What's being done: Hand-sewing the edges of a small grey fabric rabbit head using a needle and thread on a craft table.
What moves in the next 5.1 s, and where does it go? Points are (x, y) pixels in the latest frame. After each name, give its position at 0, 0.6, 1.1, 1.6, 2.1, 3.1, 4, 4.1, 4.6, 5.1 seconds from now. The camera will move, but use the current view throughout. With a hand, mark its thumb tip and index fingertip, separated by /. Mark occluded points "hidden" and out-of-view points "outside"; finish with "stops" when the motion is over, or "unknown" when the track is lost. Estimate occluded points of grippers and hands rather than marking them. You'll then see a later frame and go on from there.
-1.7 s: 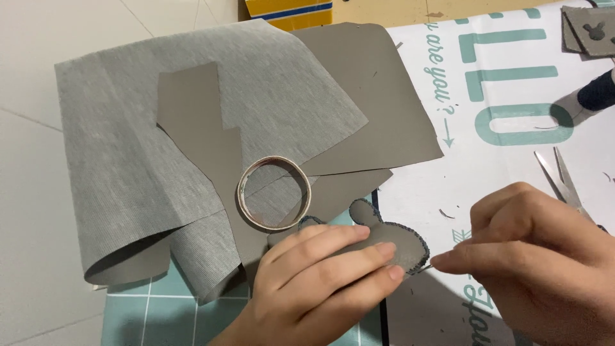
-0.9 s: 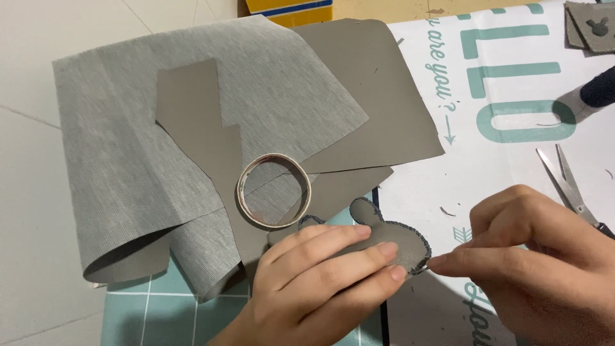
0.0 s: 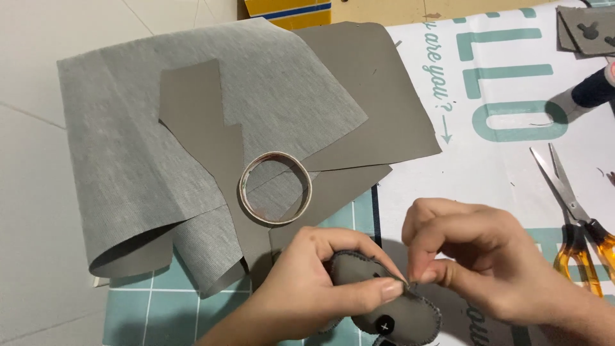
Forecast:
grey fabric rabbit head: (386, 303) (376, 283) (371, 265) (376, 272) (370, 268) (374, 267) (382, 278) (388, 294) (404, 316) (405, 317)
sewing needle with dark thread: (410, 284) (397, 261) (388, 242) (394, 249) (390, 241) (392, 237) (396, 256) (436, 234) (434, 208) (462, 205)
left hand: (397, 289)/(395, 285) (387, 263)/(386, 263) (380, 244)/(376, 248) (385, 253)/(382, 252) (381, 245)/(377, 244) (382, 245)/(373, 250) (394, 261)/(380, 262) (400, 281)/(391, 274) (419, 298)/(430, 289) (418, 306)/(416, 291)
right hand: (413, 265)/(420, 283) (404, 249)/(402, 260) (400, 238)/(395, 246) (400, 240)/(401, 254) (402, 238)/(394, 238) (410, 230)/(405, 230) (405, 243)/(417, 255) (445, 223)/(450, 224) (441, 192)/(443, 205) (458, 189)/(466, 199)

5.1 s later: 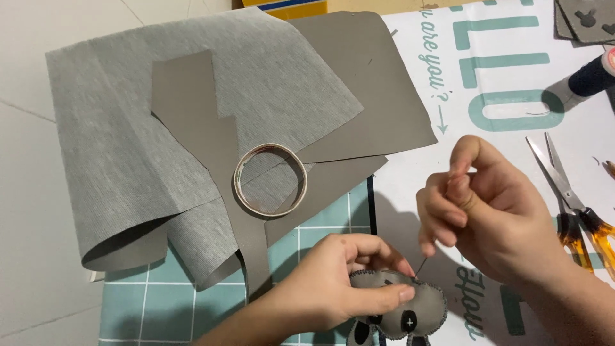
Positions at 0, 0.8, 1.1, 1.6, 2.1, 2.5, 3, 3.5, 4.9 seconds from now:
grey fabric rabbit head: (398, 305) (390, 299) (372, 259) (375, 244) (374, 238) (373, 236) (376, 243) (376, 239) (374, 235)
sewing needle with dark thread: (454, 192) (481, 161) (399, 215) (389, 225) (389, 217) (389, 214) (386, 220) hidden (383, 231)
left hand: (410, 294)/(409, 280) (402, 289)/(406, 278) (384, 248)/(386, 228) (377, 220)/(379, 222) (370, 221)/(376, 221) (364, 209)/(378, 216) (368, 215)/(383, 231) (369, 215)/(385, 218) (364, 212)/(381, 215)
right hand: (450, 177)/(458, 187) (473, 152)/(492, 167) (404, 216)/(393, 215) (398, 229)/(399, 243) (397, 221)/(399, 237) (399, 222)/(398, 235) (388, 233)/(405, 242) (384, 240)/(397, 232) (392, 238)/(392, 238)

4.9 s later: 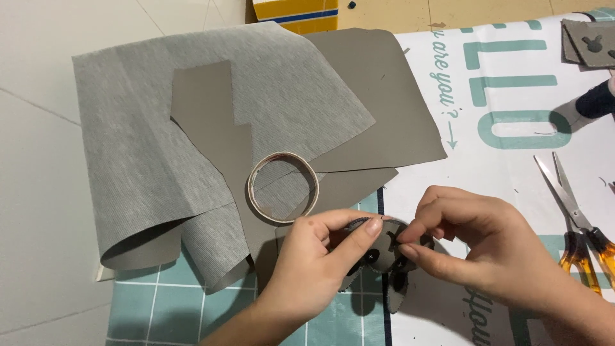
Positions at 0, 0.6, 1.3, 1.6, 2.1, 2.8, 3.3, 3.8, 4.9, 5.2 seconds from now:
sewing needle with dark thread: (396, 242) (399, 239) (400, 234) (399, 233) (397, 232) (393, 234) (398, 230) (404, 226) (411, 238) (414, 236)
left hand: (379, 222)/(394, 226) (387, 241)/(397, 224) (388, 240)/(397, 236) (388, 240)/(397, 233) (390, 239)/(397, 229) (396, 251)/(393, 229) (393, 254)/(396, 228) (392, 252)/(396, 231) (393, 246)/(386, 254) (397, 238)/(402, 247)
right hand: (404, 249)/(404, 249) (409, 238)/(407, 247) (407, 235)/(414, 253) (407, 235)/(410, 250) (406, 233)/(405, 245) (399, 237)/(403, 246) (398, 244)/(398, 229) (413, 223)/(405, 223) (408, 243)/(409, 233) (416, 241)/(411, 228)

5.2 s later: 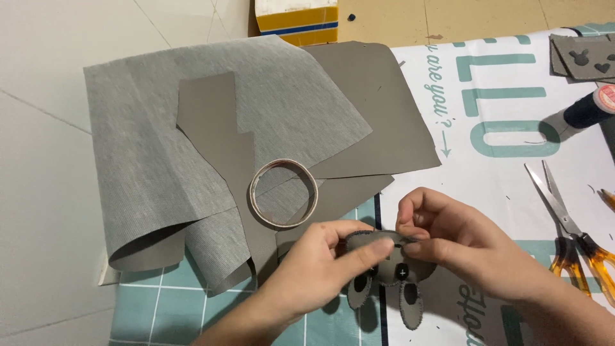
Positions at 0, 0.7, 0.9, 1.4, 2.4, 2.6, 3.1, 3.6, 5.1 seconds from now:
grey fabric rabbit head: (387, 258) (386, 258) (381, 257) (384, 260) (379, 251) (375, 249) (392, 258) (395, 245) (384, 286)
sewing needle with dark thread: (407, 239) (403, 241) (408, 224) (516, 160) (402, 225) (420, 226) (475, 228) (421, 260) (399, 266)
left hand: (390, 240)/(396, 249) (391, 257)/(388, 244) (383, 252)/(380, 248) (391, 250)/(395, 244) (385, 245)/(384, 242) (378, 241)/(378, 239) (386, 258)/(392, 253) (388, 259)/(400, 261) (390, 267)/(390, 261)
right hand: (410, 244)/(405, 232) (403, 242)/(401, 236) (421, 238)/(401, 198) (494, 173)/(453, 154) (417, 228)/(405, 225) (488, 171)/(438, 148) (485, 207)/(483, 208) (455, 219)/(430, 250) (412, 259)/(403, 268)

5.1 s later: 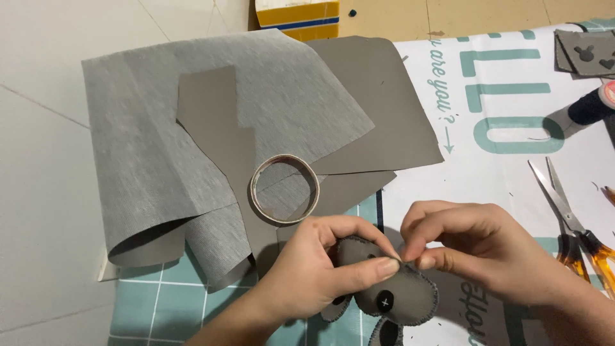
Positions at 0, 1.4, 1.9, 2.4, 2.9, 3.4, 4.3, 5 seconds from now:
grey fabric rabbit head: (388, 284) (386, 278) (382, 267) (380, 262) (378, 263) (393, 282) (402, 298) (385, 258)
sewing needle with dark thread: (404, 263) (400, 254) (396, 244) (396, 244) (393, 241) (429, 225) (479, 198) (437, 201)
left hand: (395, 265)/(394, 259) (394, 257)/(392, 253) (388, 247)/(386, 245) (393, 240)/(382, 247) (390, 240)/(382, 246) (405, 267)/(399, 263) (414, 283)/(417, 278) (394, 245)/(393, 240)
right hand: (416, 256)/(408, 265) (405, 245)/(409, 257) (405, 239)/(402, 247) (405, 260)/(402, 243) (403, 245)/(401, 243) (447, 213)/(455, 225) (481, 193)/(488, 199) (452, 197)/(437, 197)

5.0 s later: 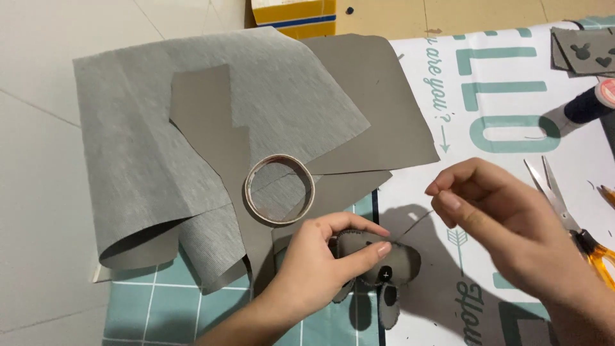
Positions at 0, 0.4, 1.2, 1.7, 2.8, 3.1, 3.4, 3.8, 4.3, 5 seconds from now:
grey fabric rabbit head: (379, 259) (375, 244) (371, 228) (370, 242) (385, 230) (386, 230) (362, 256) (382, 282) (370, 254) (372, 247)
sewing needle with dark thread: (430, 202) hidden hidden (420, 183) (412, 247) (413, 247) (406, 251) (403, 265) (387, 234) (387, 232)
left hand: (388, 247)/(387, 241) (368, 213)/(383, 215) (358, 210)/(371, 214) (372, 232)/(362, 232) (375, 245)/(391, 241) (376, 247)/(392, 243) (384, 252)/(388, 244) (387, 262)/(388, 256) (375, 234)/(375, 232) (379, 234)/(374, 238)
right hand: (446, 198)/(431, 198) (397, 235)/(386, 242) (397, 221)/(387, 226) (439, 195)/(420, 181) (463, 208)/(429, 235) (458, 211)/(428, 238) (446, 219)/(424, 245) (407, 249)/(408, 264) (400, 236)/(388, 239) (399, 229)/(389, 234)

